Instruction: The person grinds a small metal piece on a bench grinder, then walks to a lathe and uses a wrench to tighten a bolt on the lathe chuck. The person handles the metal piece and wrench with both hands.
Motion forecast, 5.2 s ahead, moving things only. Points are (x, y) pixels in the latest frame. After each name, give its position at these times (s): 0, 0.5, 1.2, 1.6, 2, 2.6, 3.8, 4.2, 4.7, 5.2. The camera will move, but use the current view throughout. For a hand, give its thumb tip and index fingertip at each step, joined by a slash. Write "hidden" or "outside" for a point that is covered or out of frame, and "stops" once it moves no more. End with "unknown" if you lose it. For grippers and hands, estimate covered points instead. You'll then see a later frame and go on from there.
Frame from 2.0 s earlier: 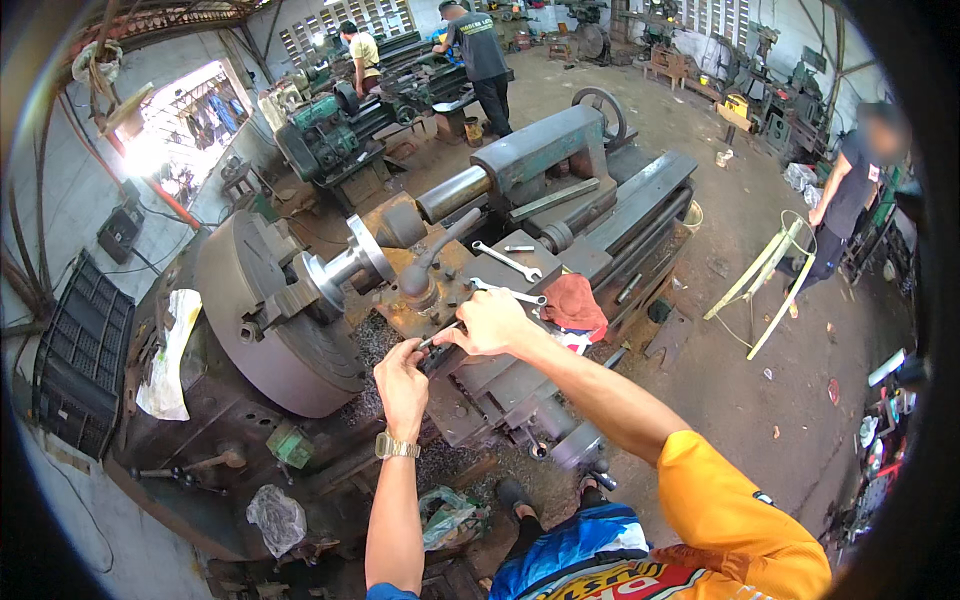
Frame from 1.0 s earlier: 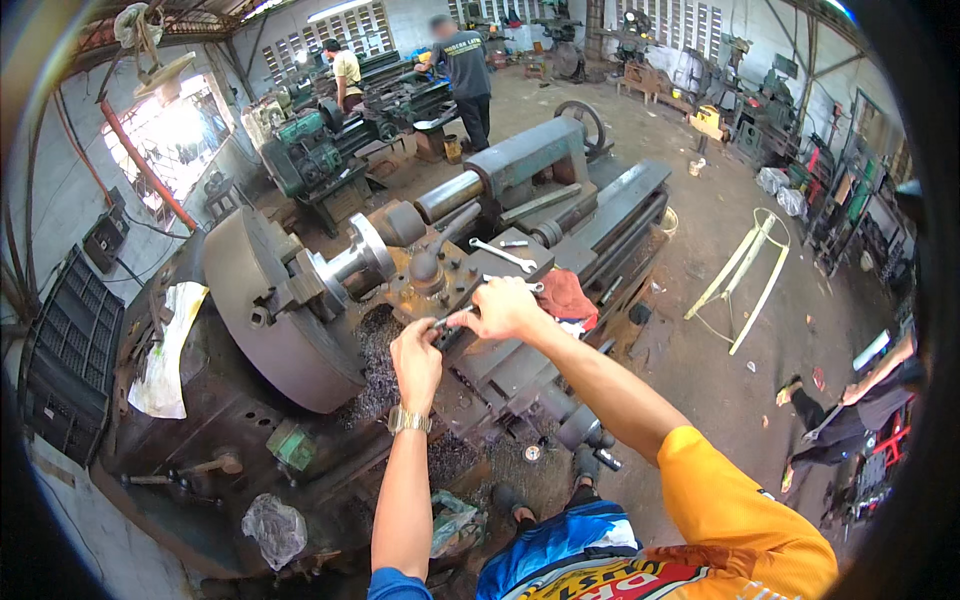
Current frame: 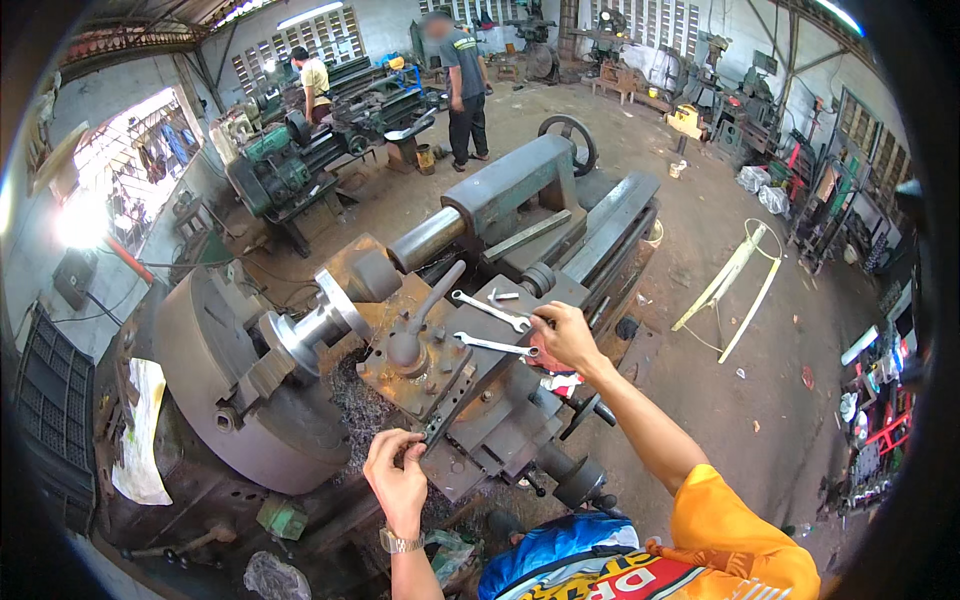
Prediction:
silver combination wrench: (497, 346) (490, 345) (518, 346) (484, 415) (450, 421) (453, 425) (374, 444) (379, 408) (377, 407) (411, 388)
left hand: (416, 449)/(415, 441) (416, 446)/(414, 441) (421, 443)/(416, 435) (420, 446)/(411, 429) (424, 448)/(414, 434) (424, 445)/(415, 433) (376, 477)/(370, 460) (396, 431)/(368, 414) (401, 415)/(402, 403) (417, 408)/(424, 397)
right hand: (533, 321)/(534, 316) (508, 333)/(497, 329) (531, 356)/(527, 342) (507, 415)/(500, 400) (473, 420)/(465, 407) (471, 424)/(468, 409) (340, 443)/(325, 442) (349, 386)/(328, 380) (325, 382)/(327, 371) (396, 340)/(412, 334)

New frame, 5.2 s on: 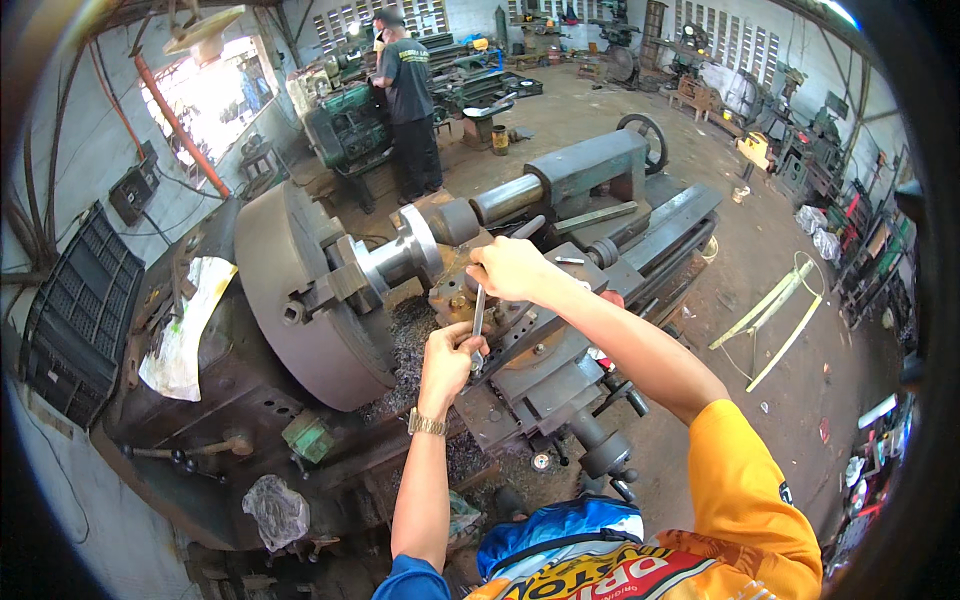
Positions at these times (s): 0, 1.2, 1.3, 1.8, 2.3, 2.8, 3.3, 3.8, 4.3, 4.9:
silver combination wrench: (478, 318) (424, 368) (435, 338) (442, 331) (437, 343) (430, 346) (427, 343) (429, 346) (434, 347) (456, 334)
left hand: (480, 340)/(487, 331) (395, 345)/(417, 375) (409, 298)/(425, 323) (420, 289)/(435, 294) (413, 320)/(415, 307) (444, 353)/(405, 328) (450, 355)/(406, 328) (452, 355)/(411, 335) (469, 375)/(420, 350) (468, 371)/(433, 343)
right hand: (474, 271)/(488, 271) (466, 503)/(466, 496) (489, 459)/(489, 452) (420, 292)/(418, 277) (396, 315)/(396, 310) (377, 320)/(380, 322) (377, 318)/(382, 329) (377, 316)/(381, 331) (381, 307)/(383, 324) (425, 275)/(421, 284)

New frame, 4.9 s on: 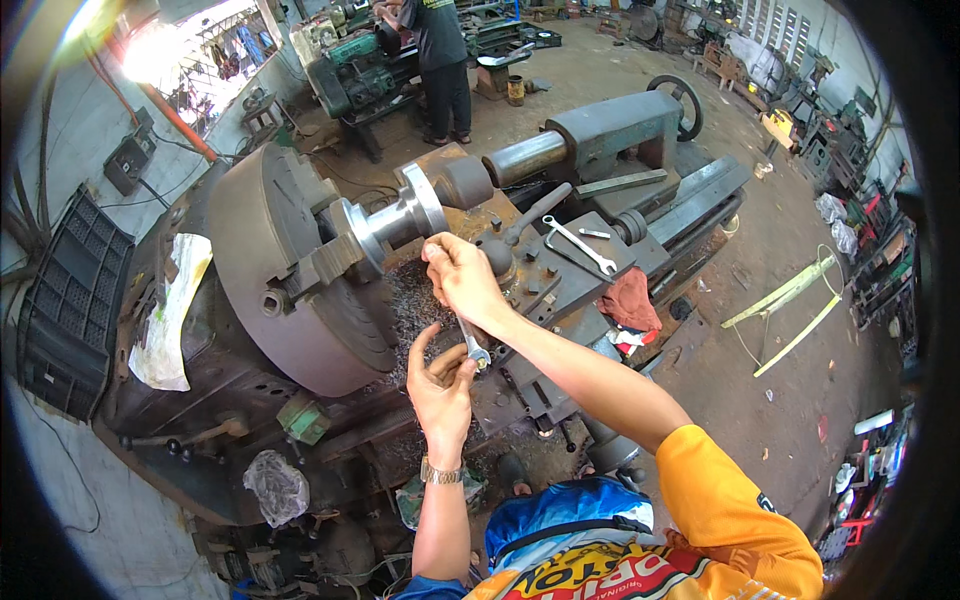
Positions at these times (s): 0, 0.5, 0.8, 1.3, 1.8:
silver combination wrench: (462, 319) (531, 334) (551, 386) (451, 414) (427, 339)
left hand: (474, 362)/(436, 328) (477, 351)/(473, 323) (500, 397)/(525, 370) (474, 408)/(452, 437) (418, 298)/(424, 312)
right hand: (427, 251)/(423, 260) (563, 299)/(568, 302) (568, 396)/(574, 395) (464, 487)/(470, 459) (495, 378)/(501, 357)

